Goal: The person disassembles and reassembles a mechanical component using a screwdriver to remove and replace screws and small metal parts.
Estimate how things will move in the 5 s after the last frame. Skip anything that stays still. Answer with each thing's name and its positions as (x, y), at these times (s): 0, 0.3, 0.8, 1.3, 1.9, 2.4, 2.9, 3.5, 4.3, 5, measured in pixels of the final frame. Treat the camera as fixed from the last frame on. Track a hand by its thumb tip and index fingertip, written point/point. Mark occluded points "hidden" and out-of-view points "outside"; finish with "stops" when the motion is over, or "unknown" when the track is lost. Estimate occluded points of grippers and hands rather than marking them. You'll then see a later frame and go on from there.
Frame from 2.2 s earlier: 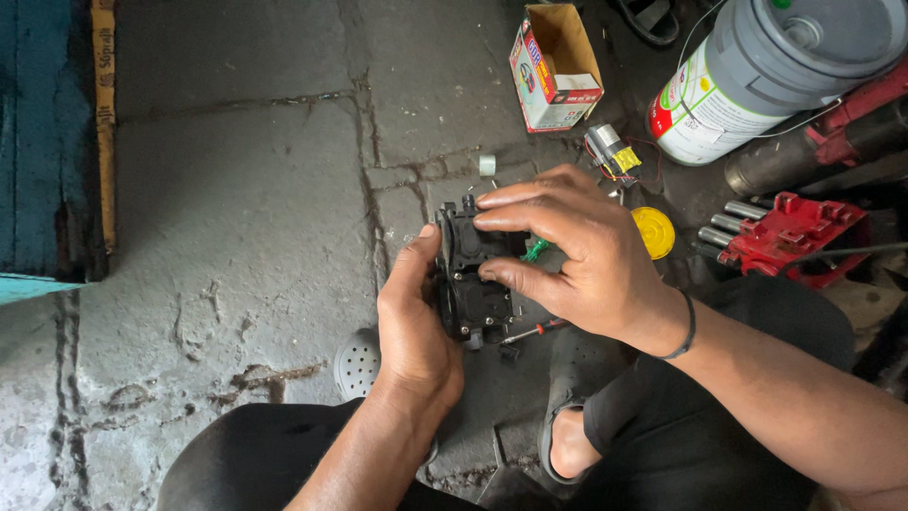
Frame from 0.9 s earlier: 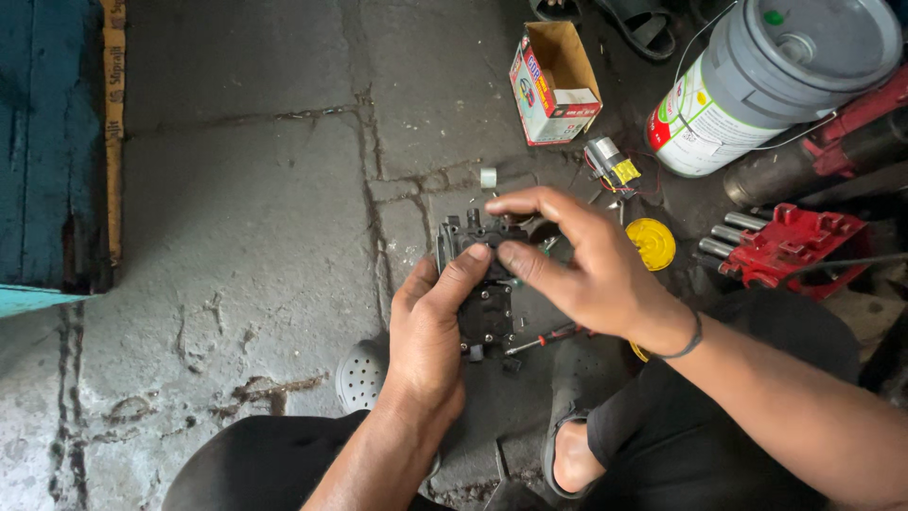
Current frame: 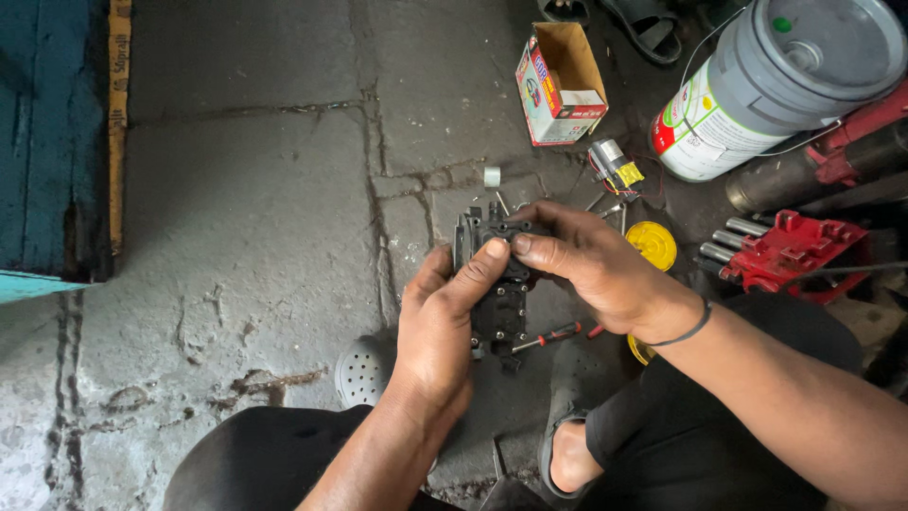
black plastic pump assembly: (495, 281) (498, 276) (525, 263) (537, 260) (537, 263) (515, 250) (512, 256) (496, 253) (435, 229) (445, 245)
left hand: (492, 247)/(497, 250) (515, 257)/(503, 245) (579, 322)/(516, 218) (573, 333)/(520, 227) (571, 329)/(512, 234) (558, 314)/(493, 232) (555, 311)/(488, 241) (532, 294)/(477, 253) (437, 205)/(425, 205) (450, 221)/(435, 217)
right hand: (523, 243)/(502, 238) (527, 235)/(504, 220) (560, 295)/(540, 210) (562, 309)/(544, 211) (556, 311)/(545, 218) (539, 287)/(517, 202) (529, 289)/(523, 210) (580, 237)/(505, 215) (515, 304)/(520, 298) (508, 317)/(511, 300)

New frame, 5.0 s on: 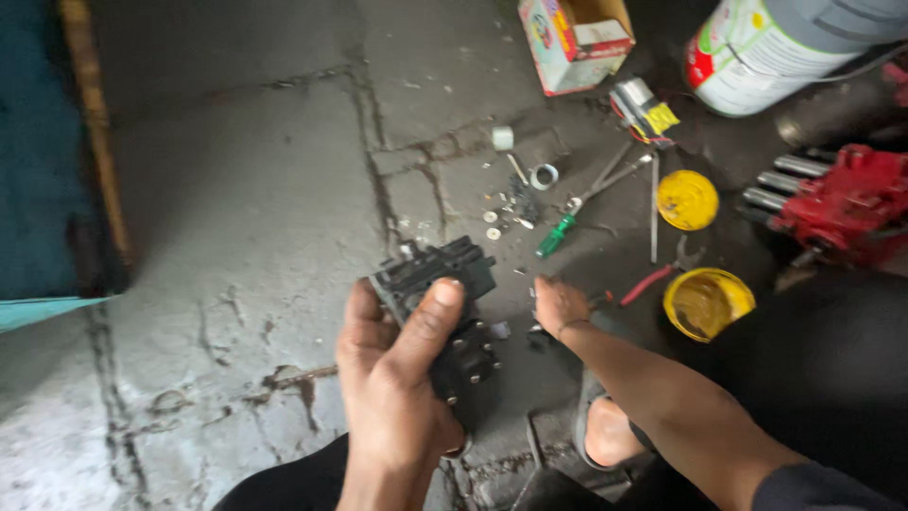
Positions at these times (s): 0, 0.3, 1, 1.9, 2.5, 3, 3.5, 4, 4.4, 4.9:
black plastic pump assembly: (443, 312) (449, 317) (455, 299) (451, 299) (449, 289) (454, 299) (438, 319) (431, 315) (451, 302) (472, 300)
small silver screw: hidden hidden hidden (532, 280) hidden hidden (552, 204) (550, 235) (541, 263) (517, 305)
left hand: (446, 286)/(430, 273) (455, 290)/(438, 280) (461, 274)/(441, 265) (462, 275)/(436, 266) (461, 263)/(436, 258) (468, 264)/(444, 251) (460, 289)/(430, 258) (458, 287)/(422, 263) (499, 297)/(445, 283) (533, 333)/(461, 294)
right hand: (541, 304)/(543, 285) (546, 302)/(549, 288) (535, 274)/(539, 267) (529, 287)/(530, 274) (529, 287)/(530, 281) (509, 261)/(512, 254) (559, 212)/(543, 198) (570, 239)/(557, 226) (571, 278)/(557, 261) (539, 313)/(528, 294)

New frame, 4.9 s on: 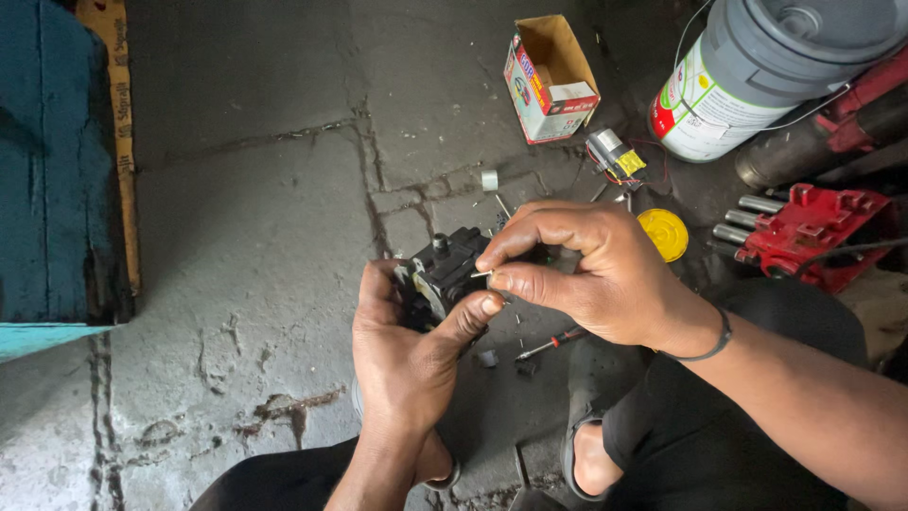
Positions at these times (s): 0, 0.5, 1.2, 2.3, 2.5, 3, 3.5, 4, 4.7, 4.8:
black plastic pump assembly: (448, 278) (439, 279) (433, 267) (433, 275) (434, 278) (406, 296) (412, 298) (424, 289) (418, 288) (415, 289)
small silver screw: (481, 274) (472, 277) (473, 258) hidden hidden hidden hidden (397, 254) (393, 253) (390, 255)
left hand: (495, 299)/(441, 277) (502, 307)/(431, 278) (497, 294)/(408, 260) (484, 296)/(405, 269) (489, 300)/(404, 270) (400, 260)/(392, 256) (363, 262)/(401, 259) (352, 261)/(412, 257) stops
right hand: (497, 279)/(489, 266) (487, 288)/(489, 272) (482, 276)/(483, 272) (472, 284)/(481, 276) (474, 277)/(474, 284) (508, 299)/(518, 298) (514, 313)/(530, 310) (517, 303)/(528, 313) (512, 324)/(523, 325) (515, 322)/(524, 324)

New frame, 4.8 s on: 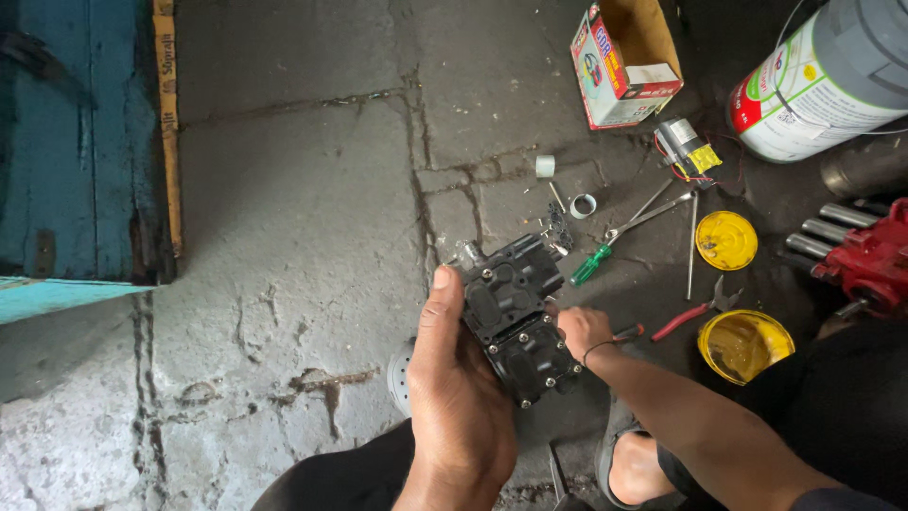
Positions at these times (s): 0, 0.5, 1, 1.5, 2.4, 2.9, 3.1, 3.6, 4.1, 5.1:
black plastic pump assembly: (514, 317) (511, 324) (508, 319) (527, 310) (521, 315) (525, 305) (527, 306) (528, 310) (532, 301) (525, 294)
small silver screw: hidden hidden (607, 297) (584, 298) (567, 317) (574, 297) (571, 292) (578, 310) (573, 287) (574, 282)
left hand: (440, 283)/(504, 271) (468, 270)/(491, 273) (482, 279)/(486, 281) (519, 292)/(505, 279) (546, 298)/(507, 279) (560, 297)/(509, 281) (565, 300)/(514, 286) (564, 302)/(512, 287) (574, 303)/(516, 287) (572, 300)/(510, 285)
right hand: (557, 326)/(565, 328) (535, 282)/(537, 276) (628, 301)/(595, 287) (601, 311)/(588, 300) (582, 317)/(578, 303) (583, 315)/(601, 303) (577, 307)/(597, 307) (580, 322)/(599, 304) (573, 290)/(576, 330) (579, 313)/(596, 299)

